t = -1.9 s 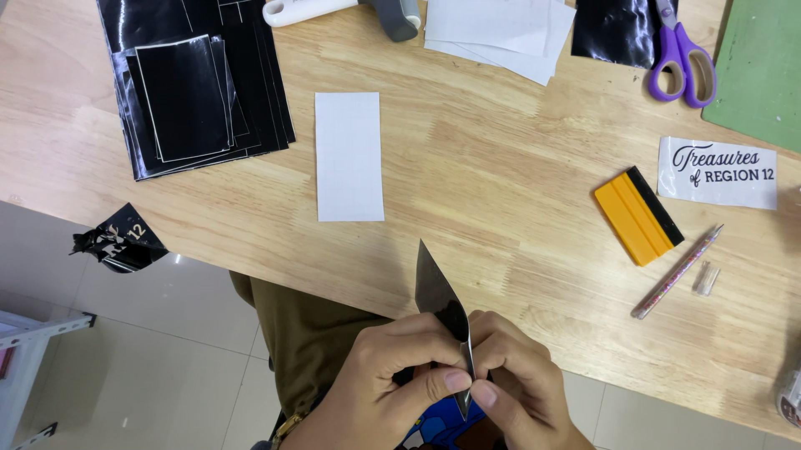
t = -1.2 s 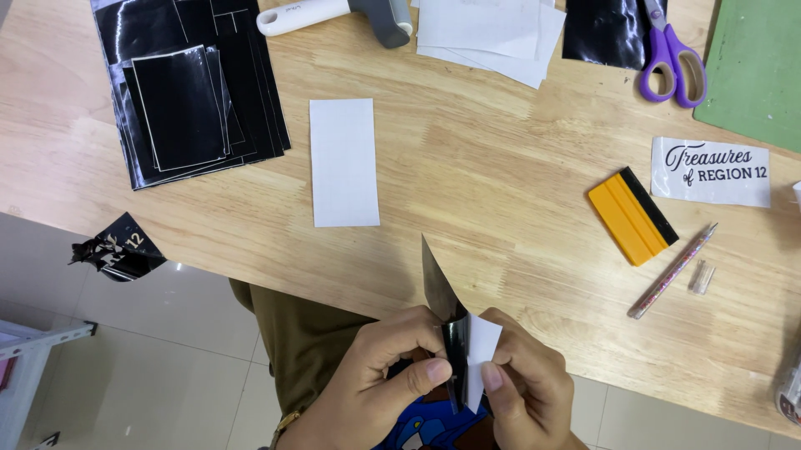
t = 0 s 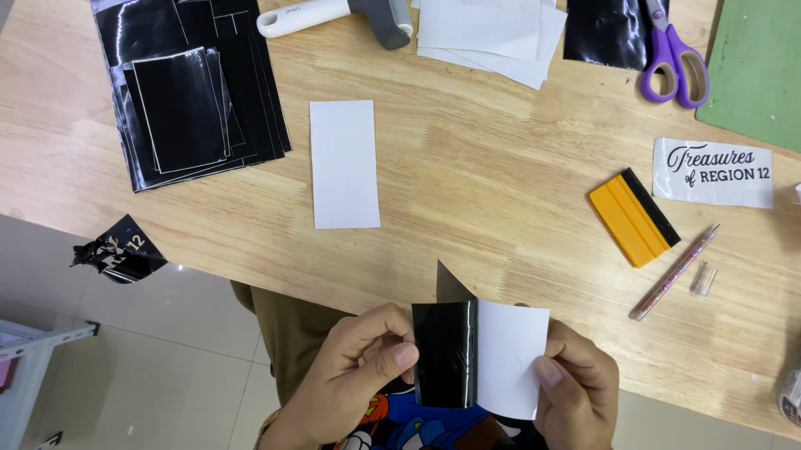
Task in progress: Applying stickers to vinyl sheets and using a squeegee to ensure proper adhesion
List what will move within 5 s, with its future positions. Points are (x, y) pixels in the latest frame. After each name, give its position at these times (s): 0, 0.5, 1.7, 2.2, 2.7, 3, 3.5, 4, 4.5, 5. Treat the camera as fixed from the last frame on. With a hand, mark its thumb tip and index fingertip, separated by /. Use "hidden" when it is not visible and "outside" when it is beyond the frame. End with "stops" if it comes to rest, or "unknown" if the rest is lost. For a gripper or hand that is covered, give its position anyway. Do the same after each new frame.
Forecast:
black vinyl sticker sheet: (447, 345) (448, 348) (440, 315) (427, 325) (428, 318) (427, 311) (424, 309) stops
white peel-off backing paper: (511, 357) (524, 359) (487, 315) (482, 307) (489, 295) (500, 296) (504, 295) (507, 295) (517, 294) (524, 291)
left hand: (414, 345)/(406, 365) (410, 342)/(400, 364) (467, 347)/(432, 326) (452, 335)/(431, 320) (448, 332)/(430, 312) (439, 338)/(412, 313) (428, 338)/(400, 313) (428, 337)/(401, 311) (426, 335)/(397, 310) (422, 333)/(393, 309)
right hand: (544, 363)/(529, 374) (566, 367)/(553, 383) (521, 333)/(500, 311) (474, 335)/(471, 328) (471, 323)/(480, 319) (489, 327)/(501, 320) (501, 326)/(516, 319) (506, 325)/(520, 317) (517, 322)/(534, 312) (528, 317)/(547, 309)

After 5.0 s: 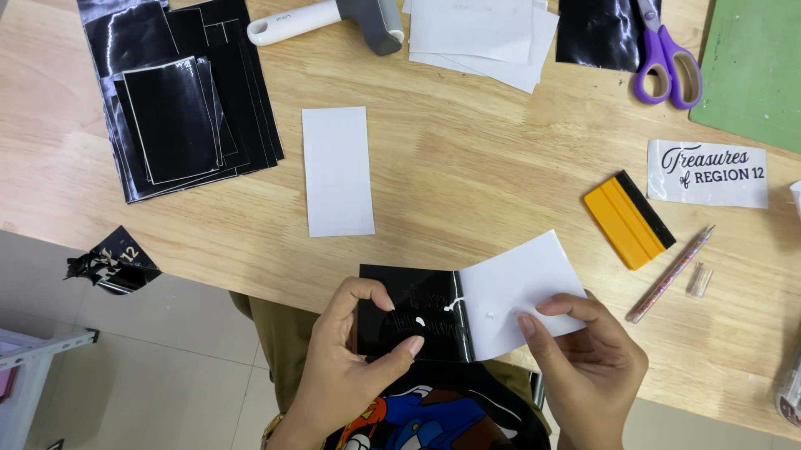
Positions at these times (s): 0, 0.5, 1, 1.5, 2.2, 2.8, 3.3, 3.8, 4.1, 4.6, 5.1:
black vinyl sticker sheet: (417, 312) (421, 312) (432, 308) (493, 304) (457, 288) (451, 274) (468, 272) (487, 283) (488, 292) (472, 279) (465, 277)
white peel-off backing paper: (518, 295) (525, 294) (529, 294) (568, 291) (529, 282) (506, 271) (511, 269) (508, 296) (514, 284) (488, 315) (486, 310)
left hand: (417, 339)/(387, 315) (415, 339)/(390, 313) (336, 326)/(349, 241) (491, 359)/(462, 339) (471, 345)/(458, 350) (453, 328)/(425, 353) (487, 384)/(484, 337) (463, 356)/(448, 360) (466, 346)/(467, 328) (456, 335)/(460, 330) (450, 331)/(448, 294)
right hand: (523, 320)/(542, 312) (533, 317)/(552, 310) (534, 312)/(547, 317) (536, 321)/(557, 325) (499, 322)/(511, 301) (490, 348)/(502, 345) (493, 340)/(509, 343) (501, 340)/(483, 342) (472, 366)/(494, 338) (489, 356)/(510, 328) (493, 349)/(494, 342)

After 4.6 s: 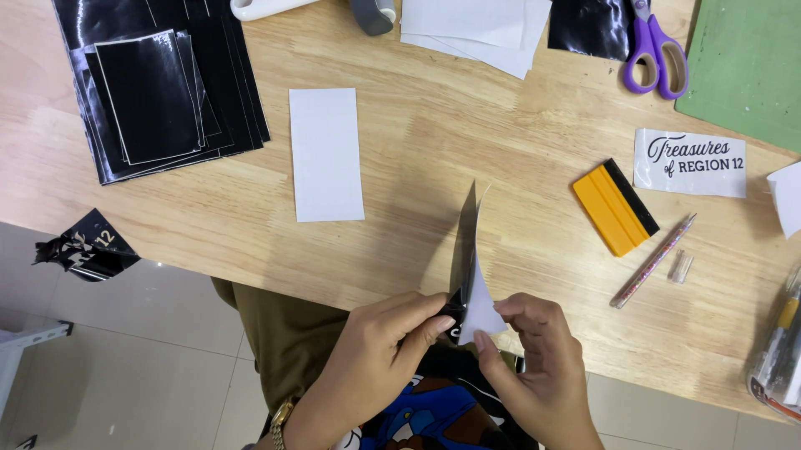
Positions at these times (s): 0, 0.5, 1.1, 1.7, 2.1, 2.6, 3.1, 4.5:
black vinyl sticker sheet: (463, 265) (456, 263) (452, 277) (446, 286) (448, 291) (452, 299) (453, 299) (437, 271)
white peel-off backing paper: (479, 300) (477, 295) (483, 299) (496, 296) (513, 293) (541, 295) (566, 293) outside
left hand: (448, 320)/(451, 315) (441, 316)/(439, 280) (430, 312)/(430, 274) (420, 306)/(419, 266) (414, 303)/(413, 261) (408, 306)/(410, 261) (401, 305)/(405, 262) (388, 300)/(389, 251)
right hand: (479, 341)/(501, 314) (483, 335)/(485, 327) (501, 332)/(505, 319) (528, 321)/(536, 307) (556, 309)/(568, 298) (598, 296)/(612, 289) (639, 292)/(654, 286) outside

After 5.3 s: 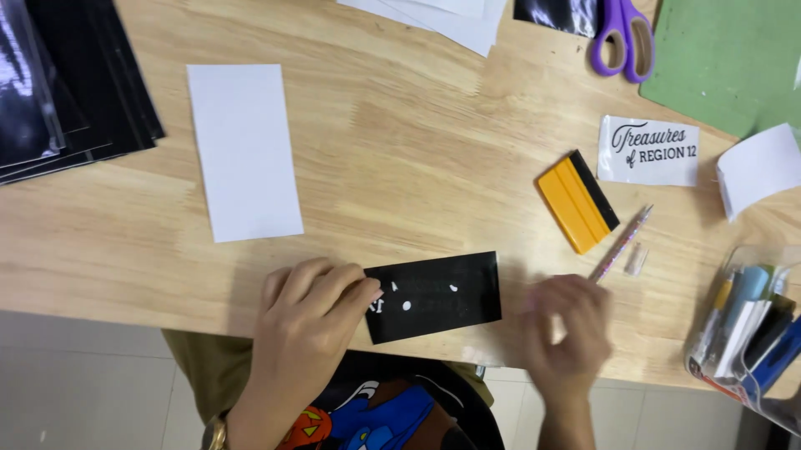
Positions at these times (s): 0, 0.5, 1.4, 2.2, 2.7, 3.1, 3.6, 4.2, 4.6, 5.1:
black vinyl sticker sheet: (432, 296) (437, 277) (412, 272) (416, 272) (421, 272) (415, 269) (423, 274) (420, 275) (426, 271) (418, 266)
left hand: (355, 278)/(367, 296) (397, 297)/(387, 265) (379, 280)/(370, 261) (382, 284)/(369, 262) (386, 282)/(366, 259) (389, 306)/(369, 261) (391, 305)/(371, 258) (392, 303)/(368, 259) (395, 297)/(374, 257) (385, 283)/(368, 253)
right hand: (541, 301)/(534, 301) (432, 298)/(441, 299) (391, 282)/(394, 286) (389, 283)/(388, 287) (406, 277)/(400, 279) (427, 279)/(425, 291) (451, 311)/(439, 324) (454, 316)/(455, 310) (458, 418)/(429, 402) (394, 279)/(395, 283)

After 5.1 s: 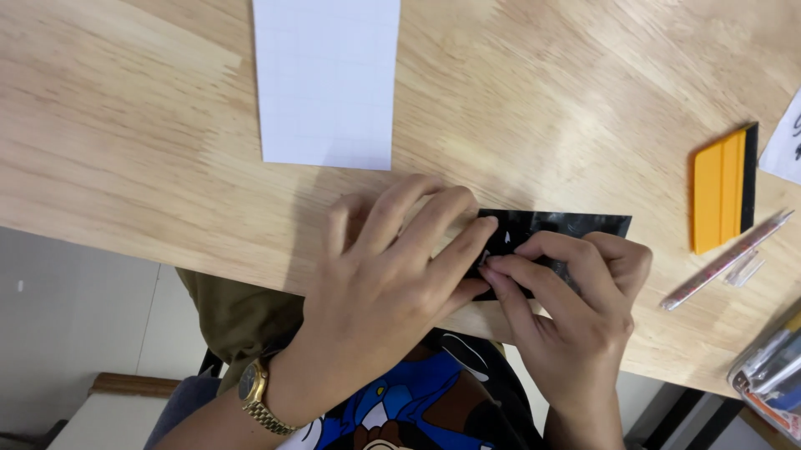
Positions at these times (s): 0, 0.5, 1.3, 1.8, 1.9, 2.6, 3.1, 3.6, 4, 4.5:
black vinyl sticker sheet: (541, 250) (537, 250) (537, 249) (530, 243) (534, 253) (551, 260) (520, 264) stops
left hand: (483, 259)/(483, 222) (471, 241)/(482, 224) (469, 230)/(481, 224) (482, 269)/(478, 221) (480, 272)/(479, 222) (487, 278)/(486, 222) (484, 276)/(481, 219) stops
right hand: (494, 256)/(495, 262) (501, 248)/(494, 257) (503, 254)/(494, 252) (532, 255)/(523, 258) (544, 275)/(546, 280) (526, 326)/(528, 327) (515, 227)/(518, 229) (522, 219)/(518, 230) (515, 229)/(514, 232) (517, 222)/(517, 229)

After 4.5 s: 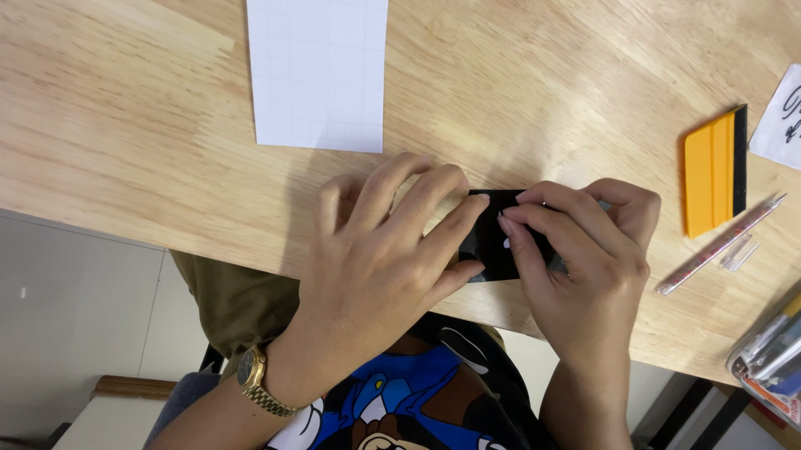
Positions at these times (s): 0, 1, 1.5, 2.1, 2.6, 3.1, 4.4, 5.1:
black vinyl sticker sheet: (507, 244) (499, 242) (502, 242) (502, 241) (524, 235) (546, 222) (566, 221) (545, 233)
left hand: (480, 254)/(474, 199) (478, 256)/(467, 201) (474, 254)/(461, 204) (472, 251)/(459, 203) (477, 257)/(466, 200) (487, 249)/(478, 197) (497, 241)/(476, 196) (502, 250)/(496, 201)
right hand: (508, 205)/(508, 212) (508, 205)/(509, 215) (511, 205)/(510, 213) (511, 206)/(510, 215) (539, 207)/(540, 211) (538, 237)/(534, 232) (570, 240)/(584, 239) (521, 214)/(534, 207)

